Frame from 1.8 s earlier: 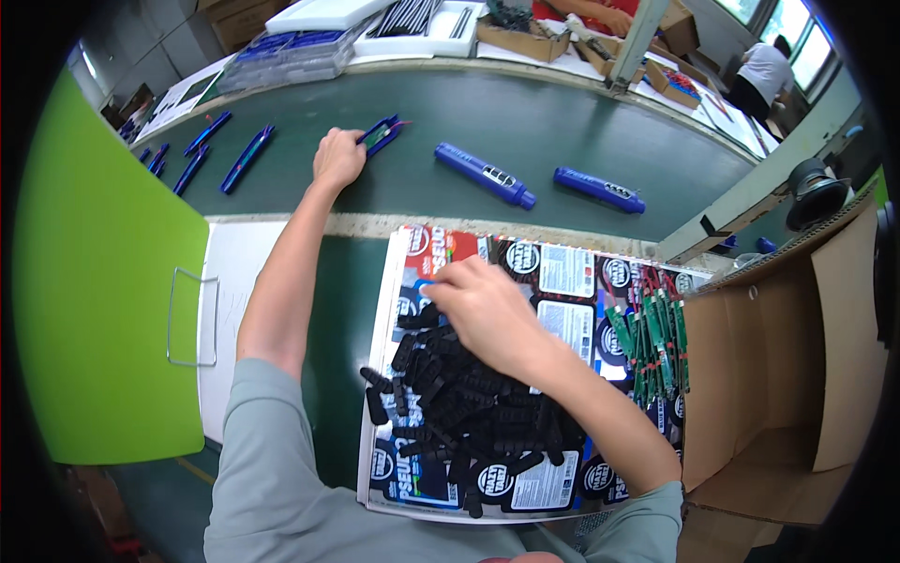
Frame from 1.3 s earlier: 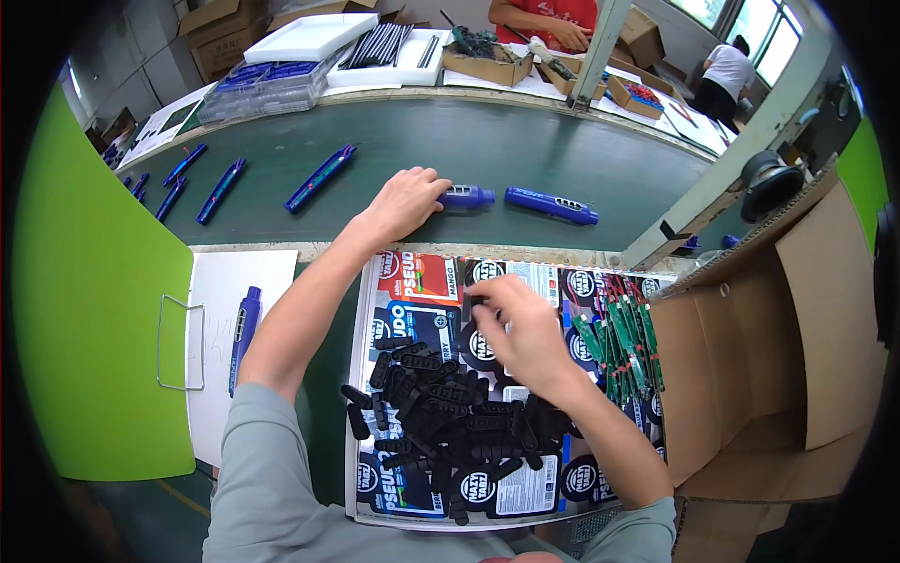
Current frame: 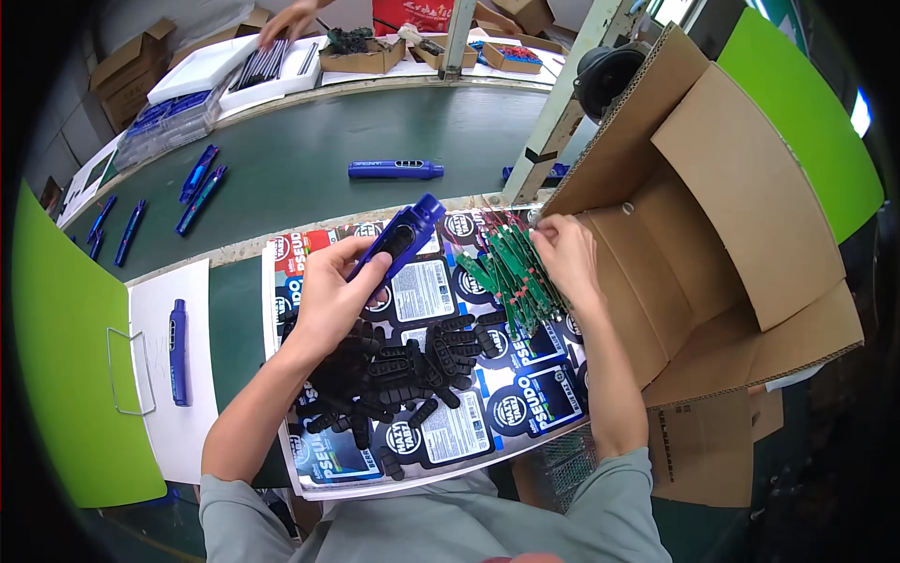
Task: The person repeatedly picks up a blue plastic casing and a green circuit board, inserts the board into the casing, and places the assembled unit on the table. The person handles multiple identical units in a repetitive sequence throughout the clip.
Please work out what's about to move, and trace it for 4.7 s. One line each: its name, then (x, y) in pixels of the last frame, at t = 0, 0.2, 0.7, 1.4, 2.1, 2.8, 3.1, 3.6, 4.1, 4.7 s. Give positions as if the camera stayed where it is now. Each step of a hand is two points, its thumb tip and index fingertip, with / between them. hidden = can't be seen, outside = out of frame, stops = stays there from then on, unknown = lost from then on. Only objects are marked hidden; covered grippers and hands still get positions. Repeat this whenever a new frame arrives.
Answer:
blue plastic casing: (395, 245) (392, 249) (360, 259) (300, 279) (297, 284) (331, 270) (273, 202) (230, 180) (191, 204) (191, 204)
blue plastic casing: (395, 170) (395, 170) (395, 170) (395, 170) (395, 170) (395, 170) (395, 170) (395, 170) (281, 177) (383, 240)
green circuit board: hidden (527, 249) (508, 229) (298, 296) (301, 296) (316, 272) (266, 204) (232, 177) (192, 203) (192, 203)
black button strip: hidden hidden hidden hidden hidden hidden hidden (316, 319) (345, 291) (406, 223)
left hand: (385, 257)/(390, 246) (388, 262)/(392, 257) (389, 265)/(393, 260) (362, 258)/(385, 241) (366, 258)/(389, 237) (394, 279)/(400, 246) (334, 219)/(333, 195) (230, 191)/(232, 179) (307, 195)/(309, 174) (392, 235)/(406, 224)
right hand: (528, 230)/(533, 225) (530, 243)/(535, 233) (533, 214)/(536, 189) (409, 259)/(416, 231) (405, 261)/(408, 238) (407, 241)/(441, 199) (407, 242)/(420, 217) (323, 324)/(317, 307) (351, 283)/(343, 264) (421, 210)/(430, 205)

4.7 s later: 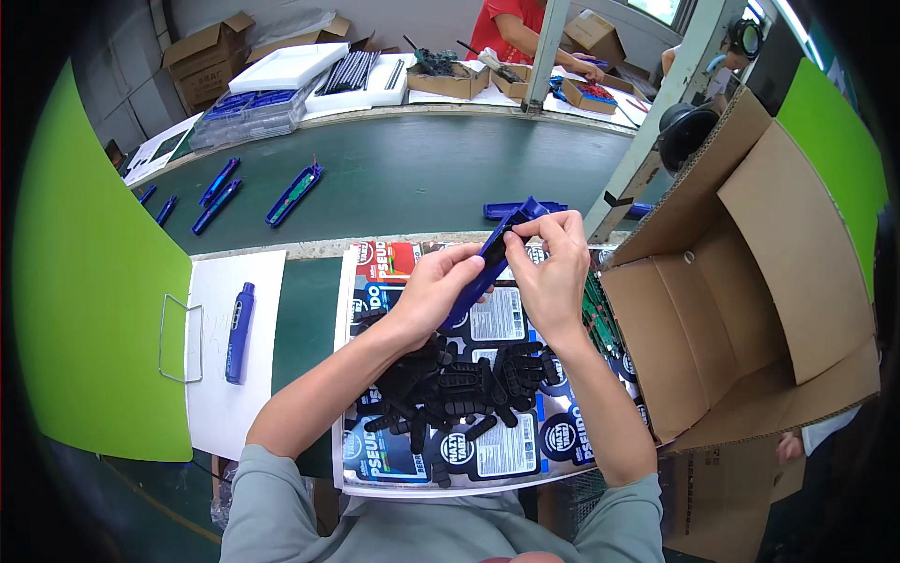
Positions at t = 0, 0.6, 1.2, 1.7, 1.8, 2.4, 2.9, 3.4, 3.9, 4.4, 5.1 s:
blue plastic casing: (488, 262) (505, 288) (498, 294) (464, 290) (460, 300) (445, 304) (471, 300) (375, 195) (373, 171) (287, 218) (287, 218)
blue plastic casing: (517, 211) (517, 211) (517, 211) (517, 211) (517, 211) (517, 211) (517, 211) (517, 211) (517, 211) (431, 202) (435, 227)
green circuit board: hidden hidden (600, 294) (590, 279) (555, 282) (469, 306) (479, 289) (376, 193) (375, 168) (289, 217) (289, 217)
black button strip: (496, 249) (479, 267) (482, 280) (484, 267) (489, 263) (490, 264) hidden hidden hidden hidden hidden
left hand: (483, 258)/(494, 250) (472, 282)/(473, 280) (470, 294)/(471, 293) (477, 284)/(482, 284) (471, 272)/(490, 268) (464, 274)/(490, 263) (486, 292)/(498, 270) (395, 203)/(398, 193) (375, 184)/(373, 174) (443, 220)/(435, 203) (454, 238)/(445, 225)
right hand: (513, 239)/(522, 235) (592, 255)/(593, 257) (590, 288)/(596, 283) (608, 255)/(612, 233) (581, 263)/(587, 234) (506, 278)/(512, 255) (512, 272)/(531, 240) (504, 301)/(509, 278) (413, 325)/(406, 308) (426, 319)/(426, 308) (450, 322)/(453, 302)

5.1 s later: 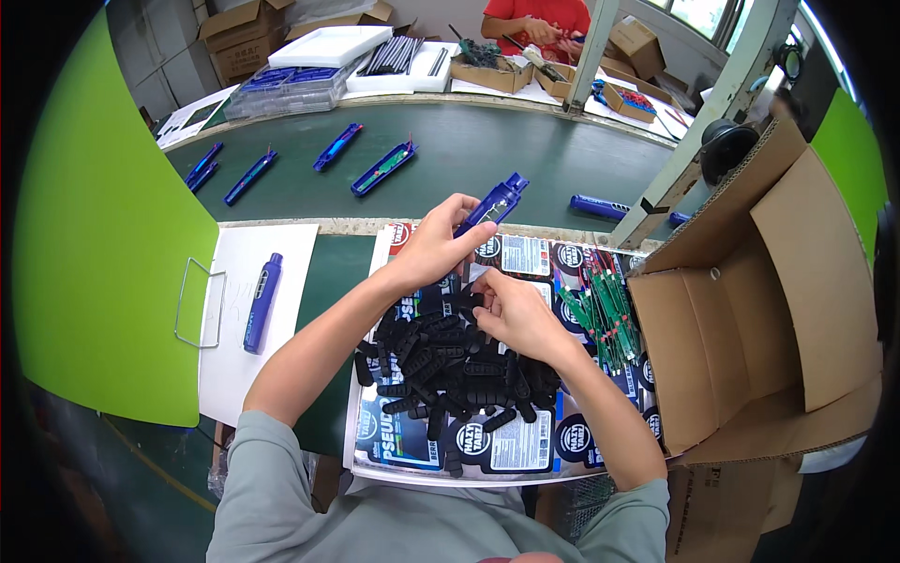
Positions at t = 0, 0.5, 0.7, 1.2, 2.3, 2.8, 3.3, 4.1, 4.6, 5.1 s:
blue plastic casing: (488, 210) (476, 249) (499, 262) (537, 280) (507, 275) (499, 273) (501, 290) (510, 299) (513, 249) (429, 157)
green circuit board: hidden hidden hidden hidden (617, 305) (637, 283) (506, 310) (507, 306) (512, 250) (431, 155)
black button strip: (471, 300) (543, 264) (521, 257) (525, 266) (497, 263) (503, 263) (520, 262) hidden hidden hidden
left hand: (492, 227)/(484, 214) (484, 264)/(489, 236) (496, 273)/(502, 249) (499, 275)/(502, 257) (483, 276)/(490, 258) (487, 277)/(493, 260) (498, 269)/(516, 253) (509, 272)/(526, 253) (503, 271)/(511, 244) (416, 163)/(423, 152)
right hand: (479, 311)/(484, 292) (550, 257)/(551, 237) (539, 251)/(545, 234) (525, 263)/(555, 223) (617, 291)/(616, 280) (650, 275)/(647, 257) (551, 275)/(557, 245) (547, 272)/(551, 246) (522, 254)/(556, 215) (504, 304)/(505, 290)

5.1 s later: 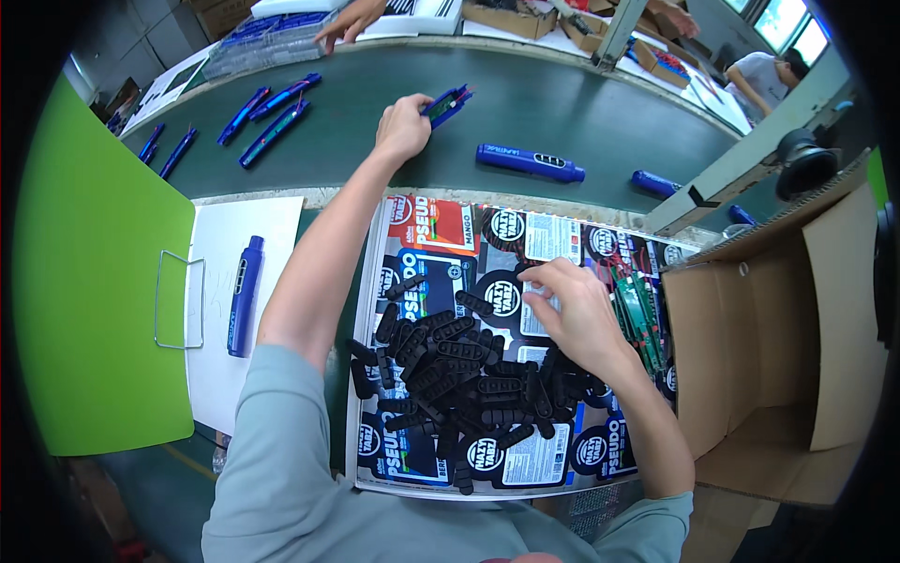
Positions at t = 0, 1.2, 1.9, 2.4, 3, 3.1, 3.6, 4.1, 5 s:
blue plastic casing: (437, 111) (341, 126) stops
blue plastic casing: (530, 162) (571, 243) (597, 266) (568, 258) (583, 268) (580, 271) (588, 286) (593, 265) (446, 117)
green circuit board: (440, 108) (343, 125) stops
green circuit board: hidden hidden hidden (641, 291) (603, 317) (591, 312) (582, 310) (591, 264) (451, 115)
black button strip: (530, 267) (575, 232) (594, 257) (564, 249) (581, 250) (579, 250) (590, 245) hidden hidden
left hand: (421, 117)/(429, 103) (564, 230)/(575, 218) (567, 270)/(584, 234) (553, 270)/(558, 243) (557, 251)/(577, 237) (556, 250)/(576, 238) (559, 256)/(582, 237) (566, 273)/(575, 237) (434, 117)/(439, 92)
right hand: (526, 299)/(528, 282) (594, 225)/(600, 216) (615, 259)/(625, 234) (635, 288)/(648, 284) (620, 286)/(640, 248) (605, 288)/(625, 250) (598, 285)/(616, 248) (586, 255)/(628, 213) (580, 320)/(586, 304)

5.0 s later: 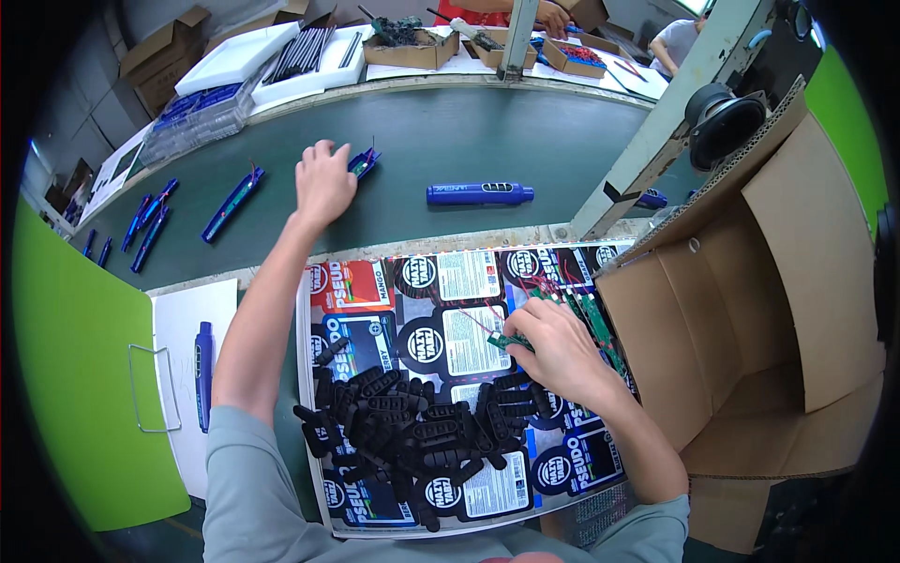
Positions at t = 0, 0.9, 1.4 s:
blue plastic casing: (352, 172) (314, 191) (314, 191)
blue plastic casing: (480, 193) (384, 249) (407, 282)
green circuit board: (356, 169) (313, 191) (313, 191)
left hand: (342, 173)/(343, 147) (381, 244)/(395, 227) (407, 287)/(421, 260)
right hand: (515, 347)/(516, 330) (395, 406)/(395, 390) (435, 372)/(424, 352)

